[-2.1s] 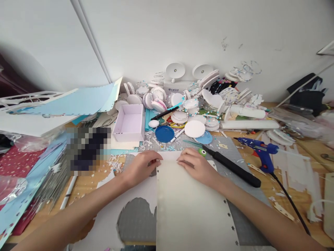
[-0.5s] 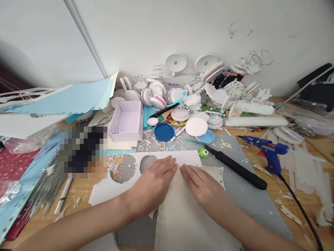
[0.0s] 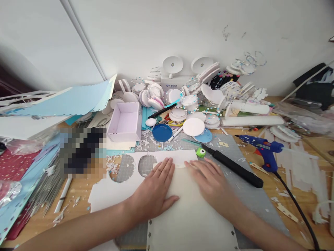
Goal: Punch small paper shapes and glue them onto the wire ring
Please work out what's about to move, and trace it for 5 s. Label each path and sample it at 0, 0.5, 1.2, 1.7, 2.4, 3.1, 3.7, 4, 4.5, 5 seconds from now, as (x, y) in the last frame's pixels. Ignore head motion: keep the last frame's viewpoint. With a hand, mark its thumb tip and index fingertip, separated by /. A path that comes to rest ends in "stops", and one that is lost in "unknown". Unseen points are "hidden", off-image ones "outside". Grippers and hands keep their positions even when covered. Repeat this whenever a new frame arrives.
cream paper sheet with punched edges: (189, 212) (190, 211) (195, 218) (193, 214) (186, 228) (153, 228) (162, 199) (163, 195) (162, 200) (161, 206)
left hand: (179, 197)/(176, 167) (176, 194)/(179, 166) (192, 191)/(188, 165) (188, 196)/(179, 165) (146, 243)/(150, 221) (130, 205)/(136, 196) (164, 163)/(172, 158) (166, 164)/(173, 159) (166, 170)/(174, 162) (149, 178)/(153, 160)
right hand: (198, 175)/(186, 165) (201, 172)/(193, 164) (196, 184)/(185, 167) (210, 194)/(204, 172) (211, 194)/(204, 174) (183, 200)/(173, 181) (185, 164)/(177, 160) (186, 165)/(178, 161) (182, 170)/(173, 161) (190, 180)/(182, 164)

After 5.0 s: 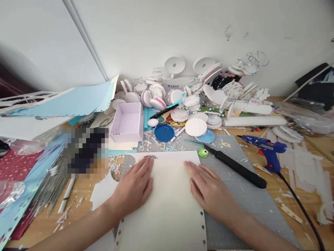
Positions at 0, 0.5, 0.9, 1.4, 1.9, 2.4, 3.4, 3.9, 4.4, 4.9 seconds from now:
cream paper sheet with punched edges: (165, 206) (166, 211) (153, 209) (144, 212) (147, 213) (148, 214) (152, 218) (149, 219) (151, 215) (156, 210)
black utility knife: (238, 169) (238, 169) (238, 169) (227, 161) (215, 200) (222, 190) (219, 193) (203, 178) (185, 162) (180, 148)
left hand: (152, 179)/(156, 161) (160, 197)/(159, 171) (154, 217)/(162, 186) (176, 206)/(185, 177) (177, 205)/(182, 171) unknown
right hand: (194, 181)/(185, 165) (196, 181)/(189, 163) (200, 194)/(192, 177) (230, 167)/(233, 159) (231, 212)/(214, 194) (232, 199)/(215, 185) (235, 201)/(212, 189) (213, 185)/(195, 174) (189, 167)/(176, 158) (189, 158)/(180, 145)

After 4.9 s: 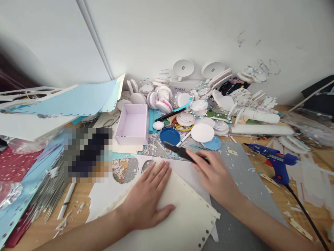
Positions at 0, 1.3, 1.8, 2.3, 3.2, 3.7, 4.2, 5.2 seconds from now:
cream paper sheet with punched edges: (163, 220) (168, 221) (205, 237) (205, 227) (205, 211) (197, 192) (195, 194) (194, 199)
green craft punch: (210, 159) (210, 159) (210, 159) (210, 159) (215, 151) (188, 149) (185, 151) (178, 162)
black utility knife: (190, 155) (266, 187) stops
narrow punched paper strip: (195, 195) (137, 120) (132, 122) stops
white foam board with round cutouts: (112, 195) (112, 195) (112, 195) (146, 208) (141, 217) stops
left hand: (172, 207)/(174, 172) (140, 151)/(139, 136) (167, 224)/(172, 184) unknown
right hand: (198, 165)/(189, 152) (233, 205)/(232, 209) (262, 204)/(249, 200) outside/(180, 212) (219, 154)/(217, 149) (186, 159)/(180, 146) (184, 158)/(180, 147) (179, 173)/(176, 164)

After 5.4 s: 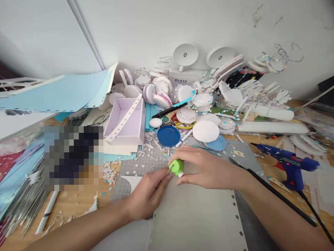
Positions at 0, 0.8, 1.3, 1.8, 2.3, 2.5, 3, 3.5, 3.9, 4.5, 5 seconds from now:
cream paper sheet with punched edges: (196, 215) (197, 217) (198, 231) (189, 225) (187, 228) (189, 229) (185, 223) (184, 226) (185, 224) (180, 228) (179, 225)
green craft punch: (177, 167) (179, 170) (180, 175) (185, 167) (180, 172) (182, 170) (183, 165) (179, 170) (183, 166) stops
left hand: (170, 178)/(167, 189) (171, 179)/(169, 188) (192, 190)/(168, 182) (171, 175)/(164, 191) (188, 196)/(174, 175) (191, 185)/(175, 175) (171, 172)/(162, 184) (186, 188)/(174, 174) (181, 180)/(172, 177) (184, 190)/(184, 160) (180, 174)/(181, 166)
right hand: (177, 184)/(173, 170) (177, 181)/(179, 173) (185, 178)/(184, 179) (182, 180)/(185, 171) (179, 182)/(183, 175) (184, 175)/(186, 174) (179, 179)/(185, 169) (183, 178)/(182, 173) (183, 175)/(184, 168) stops

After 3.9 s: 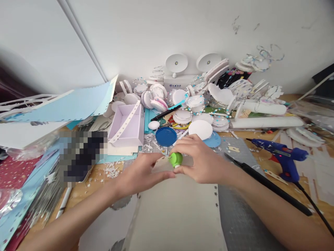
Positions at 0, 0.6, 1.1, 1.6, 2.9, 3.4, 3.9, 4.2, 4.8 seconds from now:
cream paper sheet with punched edges: (177, 209) (171, 210) (171, 208) (168, 208) (162, 208) (159, 209) (157, 208) (157, 209) (153, 206)
left hand: (174, 172)/(167, 171) (176, 179)/(176, 154) (172, 167)/(173, 160) (164, 164)/(166, 152) (160, 154)/(158, 163) (183, 168)/(170, 163) (162, 155)/(155, 163) (181, 174)/(169, 159) (158, 156)/(153, 162)

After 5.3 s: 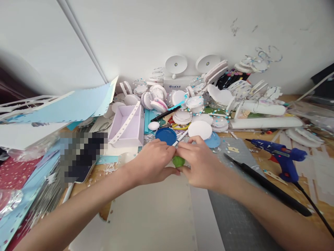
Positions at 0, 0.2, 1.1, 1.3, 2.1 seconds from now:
left hand: (180, 171)/(169, 162) (174, 168)/(167, 161) (180, 166)/(170, 160) (174, 163)/(167, 159) (183, 170)/(172, 160)

